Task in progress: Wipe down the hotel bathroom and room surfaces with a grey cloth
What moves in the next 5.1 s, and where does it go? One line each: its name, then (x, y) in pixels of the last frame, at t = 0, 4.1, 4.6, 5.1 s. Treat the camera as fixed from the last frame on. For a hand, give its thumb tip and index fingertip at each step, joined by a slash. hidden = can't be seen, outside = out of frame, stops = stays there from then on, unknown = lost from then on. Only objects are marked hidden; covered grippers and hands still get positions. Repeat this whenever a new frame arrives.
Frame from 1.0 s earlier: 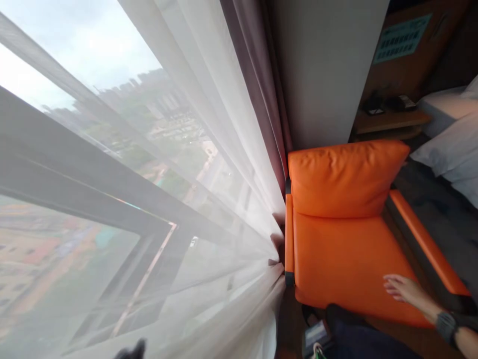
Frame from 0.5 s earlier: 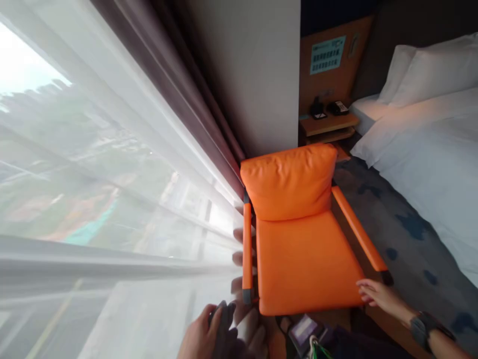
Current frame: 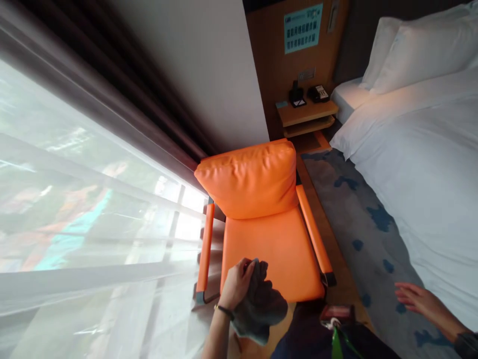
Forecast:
grey cloth: (258, 304) (206, 280) (204, 285) (198, 190)
left hand: (255, 261)/(256, 268) (209, 280)/(207, 280) (203, 262)/(204, 263) (191, 181)/(188, 184)

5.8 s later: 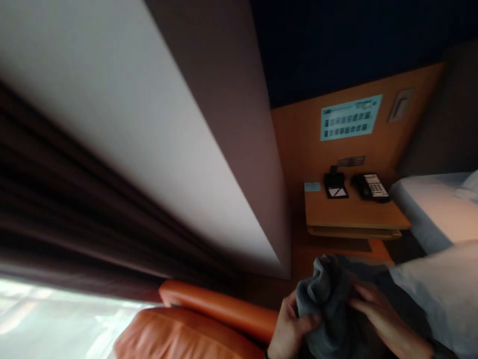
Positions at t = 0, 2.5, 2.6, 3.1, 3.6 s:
grey cloth: (327, 304) (340, 218) (319, 213) (312, 204) (312, 204)
left hand: (321, 315)/(321, 293) (344, 226)/(347, 218) (326, 221)/(326, 212) (333, 191)/(332, 192) (331, 190)/(331, 187)
right hand: (348, 297)/(337, 285) (405, 213)/(400, 222) (392, 208)/(389, 216) (348, 197)/(345, 198) (340, 200)/(338, 197)

